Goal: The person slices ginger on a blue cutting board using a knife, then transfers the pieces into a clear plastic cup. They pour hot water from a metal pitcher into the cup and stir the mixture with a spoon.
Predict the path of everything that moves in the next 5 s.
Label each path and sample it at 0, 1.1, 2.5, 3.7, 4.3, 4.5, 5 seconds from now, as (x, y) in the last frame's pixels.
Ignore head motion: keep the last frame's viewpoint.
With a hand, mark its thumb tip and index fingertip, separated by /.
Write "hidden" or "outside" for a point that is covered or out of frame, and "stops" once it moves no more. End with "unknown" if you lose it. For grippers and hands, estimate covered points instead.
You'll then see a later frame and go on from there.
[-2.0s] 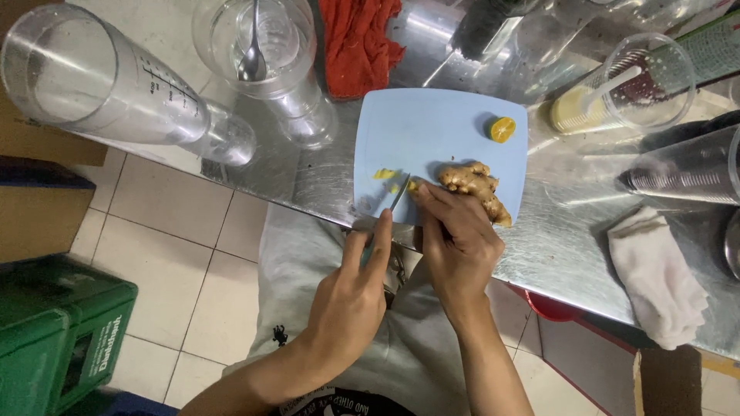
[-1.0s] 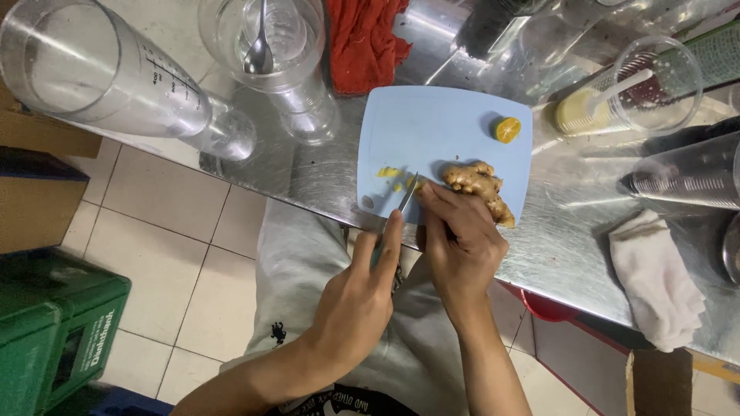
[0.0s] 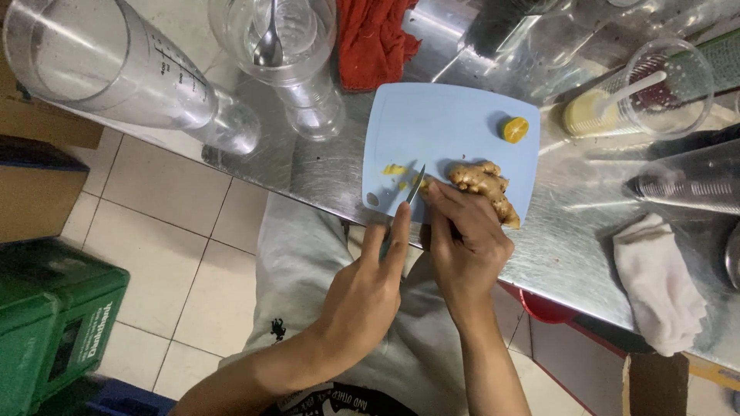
small knife with teal handle: (406, 203) (404, 220) (399, 213) (407, 206) (406, 203) (403, 207) (399, 217)
left hand: (377, 265)/(407, 212) (369, 277)/(403, 224) (376, 270)/(403, 219) (378, 264)/(409, 213) (380, 261)/(409, 212) (379, 266)/(408, 213) (375, 284)/(402, 225)

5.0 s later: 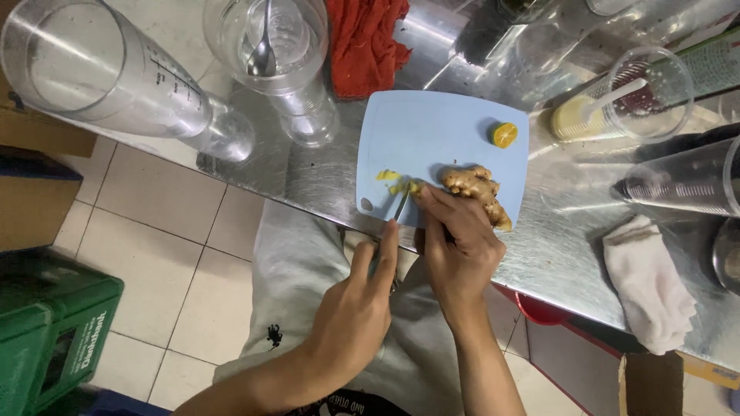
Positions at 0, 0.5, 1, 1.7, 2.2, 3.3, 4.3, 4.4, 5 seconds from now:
small knife with teal handle: (393, 221) (391, 228) (375, 213) (394, 219) (397, 218) (403, 206) (401, 216) (403, 212) (405, 207)
left hand: (371, 288)/(397, 228) (365, 298)/(392, 234) (360, 279)/(377, 220) (373, 277)/(394, 223) (366, 278)/(398, 226) (378, 263)/(405, 214) (374, 275)/(404, 223) (376, 271)/(404, 220) (378, 269)/(407, 216)

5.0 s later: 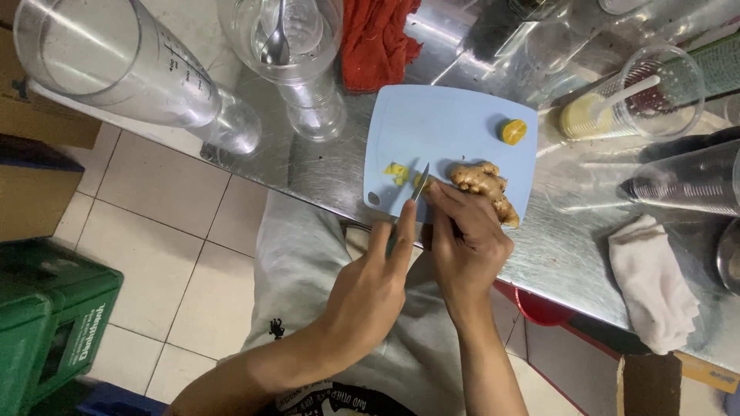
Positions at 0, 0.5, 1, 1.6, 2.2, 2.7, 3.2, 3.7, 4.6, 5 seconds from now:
small knife with teal handle: (412, 201) (401, 212) (402, 207) (408, 207) (409, 204) (403, 212) (391, 202) (408, 205) stops
left hand: (383, 263)/(414, 210) (376, 270)/(408, 219) (380, 266)/(402, 212) (380, 267)/(411, 215) (382, 268)/(411, 213) (385, 268)/(406, 220) (376, 258)/(389, 207) (383, 261)/(408, 213) stops

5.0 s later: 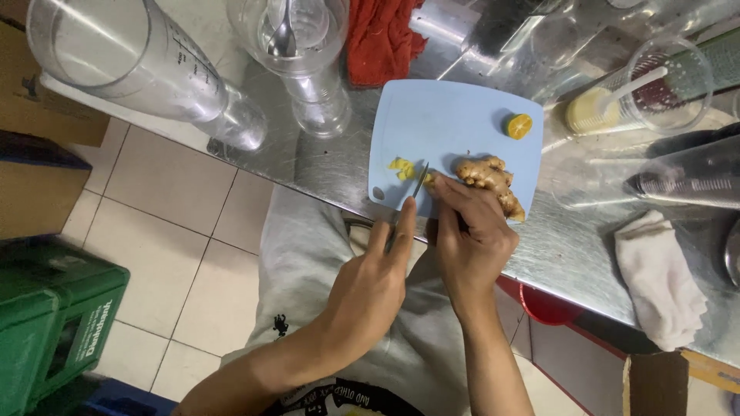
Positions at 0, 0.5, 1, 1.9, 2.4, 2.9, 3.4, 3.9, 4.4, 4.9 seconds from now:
small knife with teal handle: (412, 198) (402, 207) (401, 199) (385, 188) (408, 202) (417, 196) (414, 200) (419, 195) (421, 192) (416, 201)
left hand: (390, 259)/(415, 206) (375, 268)/(402, 215) (386, 248)/(400, 199) (370, 237)/(384, 189) (384, 251)/(406, 205) (390, 253)/(415, 203) (387, 256)/(411, 205) (392, 253)/(419, 204) (393, 252)/(423, 201) (386, 261)/(418, 209)

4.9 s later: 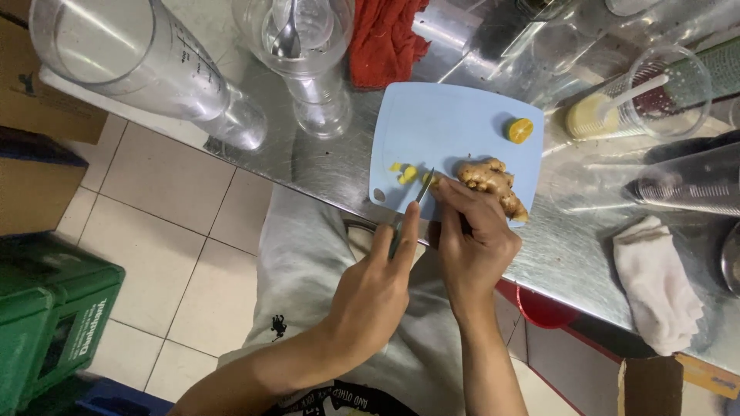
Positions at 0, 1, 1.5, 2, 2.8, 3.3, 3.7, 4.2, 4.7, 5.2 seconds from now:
small knife with teal handle: (416, 203) (412, 202) (377, 188) (367, 195) (377, 191) (357, 180) (371, 182) (380, 187) (379, 177) (373, 183)
small peeled ginger piece: (431, 179) (433, 179) (433, 179) (437, 143) (434, 115) stops
left hand: (385, 263)/(418, 211) (385, 264)/(412, 209) (363, 226)/(373, 177) (352, 244)/(363, 194) (333, 236)/(377, 197) (321, 237)/(358, 190) (338, 238)/(371, 192) (338, 238)/(379, 195) (332, 220)/(377, 184) (326, 226)/(372, 195)
right hand: (450, 193)/(439, 187) (448, 192)/(440, 186) (443, 188)/(442, 183) (442, 152)/(444, 144) (434, 221)/(433, 194) (431, 208)/(437, 178) (434, 206)/(443, 173) (437, 211)/(447, 179) (441, 212)/(449, 183) (449, 215)/(456, 187)

